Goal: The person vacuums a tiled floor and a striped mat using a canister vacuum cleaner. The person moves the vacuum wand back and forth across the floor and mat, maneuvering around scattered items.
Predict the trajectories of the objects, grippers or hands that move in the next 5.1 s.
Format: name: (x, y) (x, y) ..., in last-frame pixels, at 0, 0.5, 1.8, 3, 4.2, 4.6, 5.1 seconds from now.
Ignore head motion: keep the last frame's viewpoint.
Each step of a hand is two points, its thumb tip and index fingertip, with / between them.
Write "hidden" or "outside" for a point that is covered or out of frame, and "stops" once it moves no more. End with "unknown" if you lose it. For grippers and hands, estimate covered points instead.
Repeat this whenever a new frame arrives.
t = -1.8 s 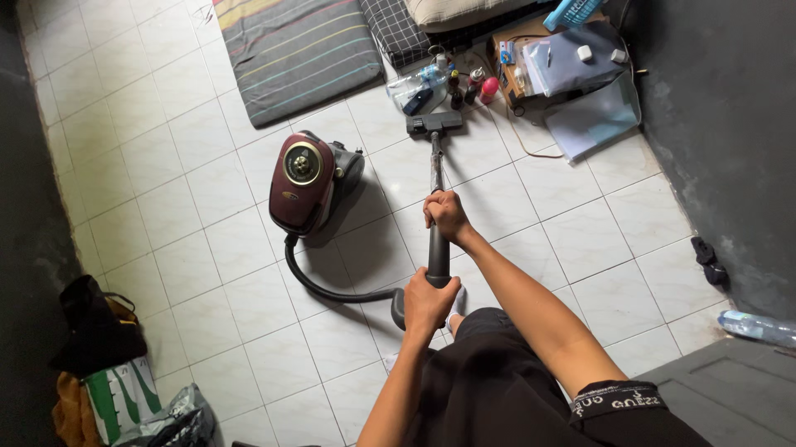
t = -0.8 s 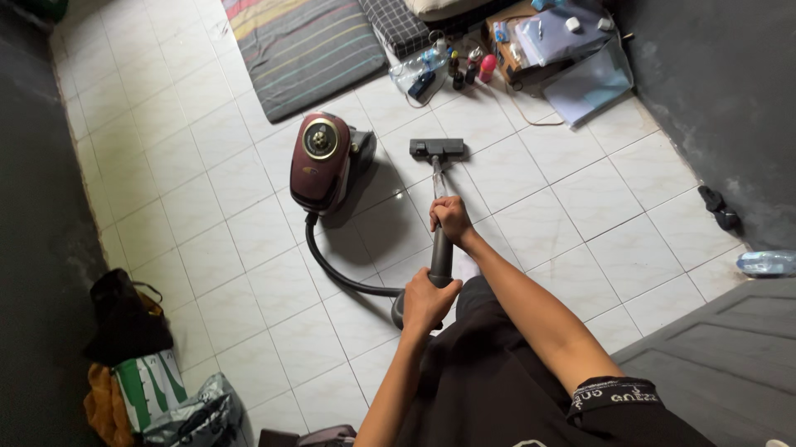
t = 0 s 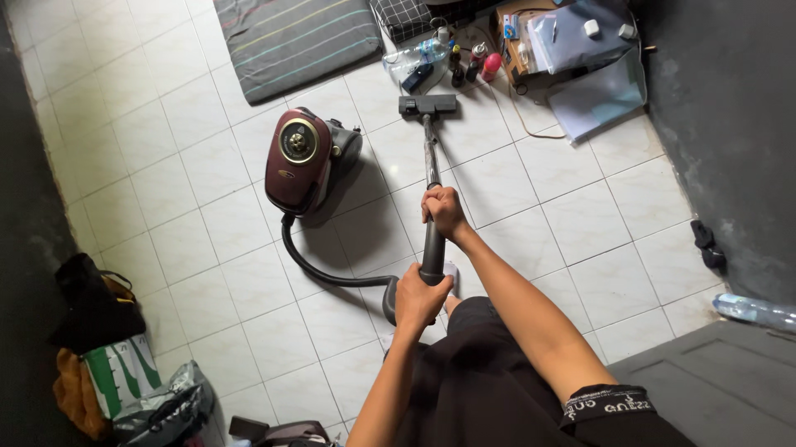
vacuum wand with grey floor nozzle and hose: (433, 183) (447, 198) (420, 228) (425, 271) (395, 164) (391, 176) (407, 238)
left hand: (450, 277)/(431, 277) (460, 296)/(439, 293) (452, 331)/(436, 330) (463, 377)/(447, 378) (449, 249)/(436, 258) (446, 257)/(428, 265) (456, 327)/(439, 330)
right hand: (430, 204)/(427, 214) (441, 215)/(438, 226) (421, 244)/(420, 256) (421, 270)/(422, 283) (401, 183)/(402, 194) (396, 189)/(396, 200) (404, 241)/(401, 246)

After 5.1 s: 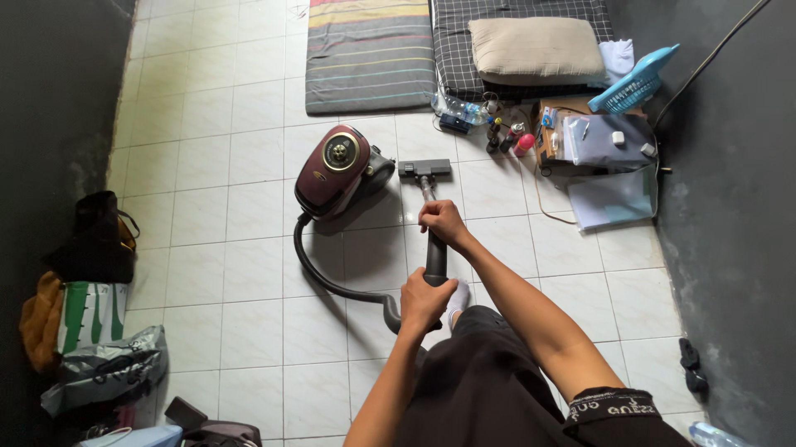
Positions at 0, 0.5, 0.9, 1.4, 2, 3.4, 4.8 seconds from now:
vacuum wand with grey floor nozzle and hose: (433, 209) (444, 175) (448, 117) (435, 121) (418, 179) (437, 114) (440, 137)
left hand: (454, 280)/(437, 284) (462, 244)/(446, 252) (470, 170)/(453, 180) (450, 180)/(436, 187) (435, 229)/(420, 238) (464, 172)/(447, 179) (468, 202)/(455, 209)
right hand: (425, 220)/(421, 223) (428, 196)/(423, 197) (435, 143)/(430, 144) (423, 142)/(418, 143) (410, 187)/(425, 160) (428, 147)/(428, 125) (432, 174)/(431, 149)

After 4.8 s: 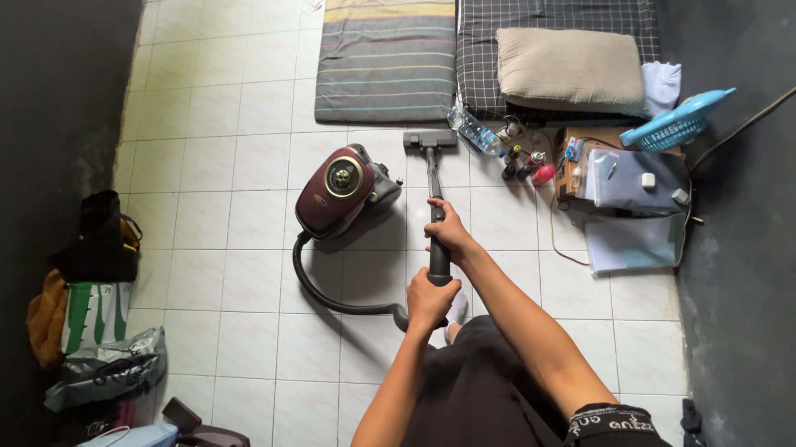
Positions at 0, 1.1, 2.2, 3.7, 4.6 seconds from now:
vacuum wand with grey floor nozzle and hose: (435, 199) (422, 169) (435, 182) (457, 195) (413, 307)
left hand: (456, 282)/(442, 285) (441, 241)/(428, 245) (459, 257)/(445, 261) (472, 275)/(454, 278) (414, 404)/(399, 399)
right hand: (425, 234)/(429, 202) (412, 199)/(415, 170) (424, 212)/(426, 182) (439, 225)/(443, 201) (399, 319)/(408, 307)

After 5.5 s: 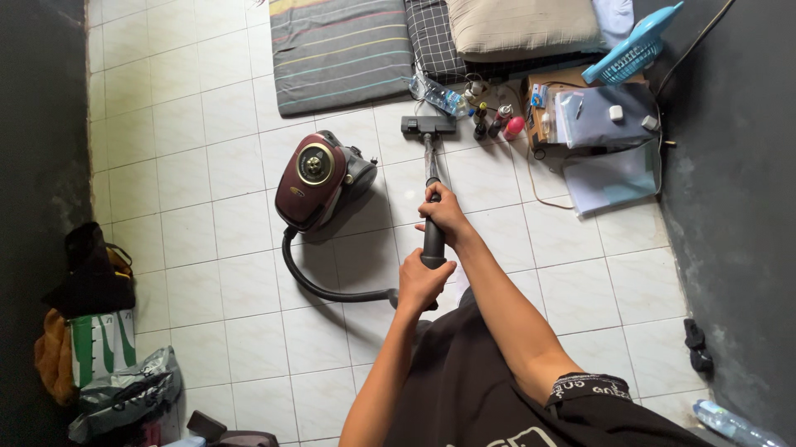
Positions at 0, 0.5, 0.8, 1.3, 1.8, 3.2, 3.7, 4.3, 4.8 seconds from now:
vacuum wand with grey floor nozzle and hose: (433, 183) (438, 196) (439, 237) (433, 235) (467, 192) (448, 237) (465, 198) (452, 229) (440, 279)
left hand: (451, 263)/(437, 267) (458, 279)/(441, 280) (454, 321)/(438, 317) (447, 323)/(433, 320) (491, 277)/(474, 280) (464, 331)/(449, 327) (485, 289)/(468, 289) (473, 321)/(457, 320) (457, 381)/(441, 375)
right hand: (419, 211)/(426, 199) (424, 223)/(432, 210) (430, 250)/(439, 237) (424, 251)/(433, 240) (452, 222)/(461, 211) (433, 260)/(442, 247) (449, 231)/(458, 216) (439, 258)/(447, 243) (426, 296)/(437, 283)

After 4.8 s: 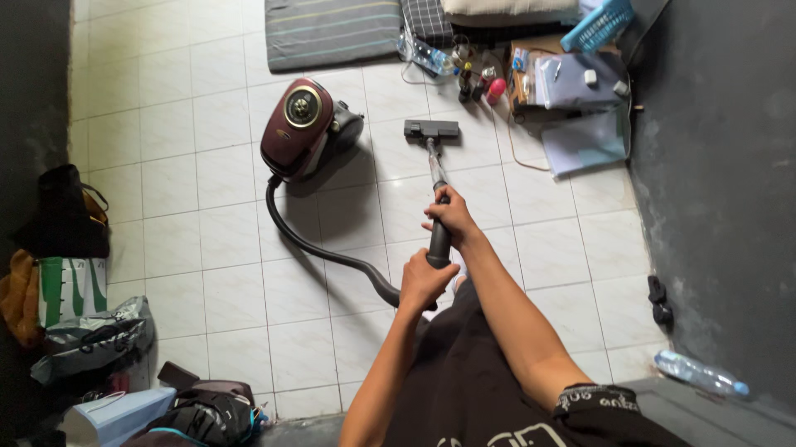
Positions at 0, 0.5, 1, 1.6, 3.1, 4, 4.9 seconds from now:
vacuum wand with grey floor nozzle and hose: (440, 186) (446, 170) (455, 129) (451, 154) (458, 146) (427, 228) (412, 174)
left hand: (454, 267)/(439, 269) (458, 247)/(443, 249) (471, 205)/(455, 209) (465, 232)/(450, 234) (471, 218)/(456, 223) (440, 307)/(425, 308) (430, 253)/(418, 257)
right hand: (426, 211)/(436, 199) (428, 197)/(438, 185) (438, 167)/(445, 158) (435, 188)/(441, 176) (442, 181)/(443, 166) (412, 246)/(419, 228) (396, 208)/(401, 192)

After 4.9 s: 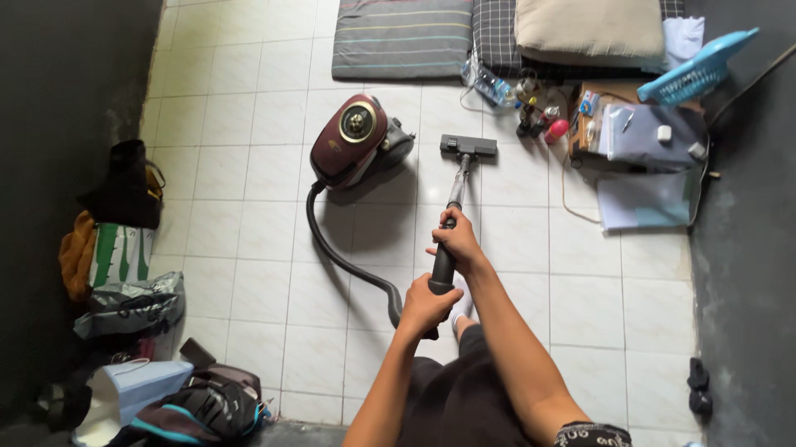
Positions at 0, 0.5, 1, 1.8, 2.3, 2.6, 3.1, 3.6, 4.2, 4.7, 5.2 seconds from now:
vacuum wand with grey floor nozzle and hose: (454, 207) (463, 180) (430, 211) (410, 148) (396, 87) (345, 97) (290, 86) (287, 49) (238, 88) (185, 108) (204, 65)
left hand: (459, 292)/(445, 293) (469, 262)/(453, 264) (438, 286)/(425, 287) (419, 225)/(407, 227) (404, 150)/(390, 155) (351, 150)/(339, 152) (294, 131)/(290, 141) (281, 81)/(279, 90) (224, 135)/(223, 142) (174, 156)/(173, 161) (198, 113)/(197, 121)
right hand: (432, 237)/(440, 222) (437, 205)/(448, 195) (413, 221)/(424, 213) (401, 181)/(409, 168) (380, 111)/(392, 104) (340, 112)/(347, 103) (294, 98)/(300, 87) (288, 58)/(295, 47) (232, 102)/(241, 91) (194, 120)/(199, 111) (215, 90)/(220, 82)

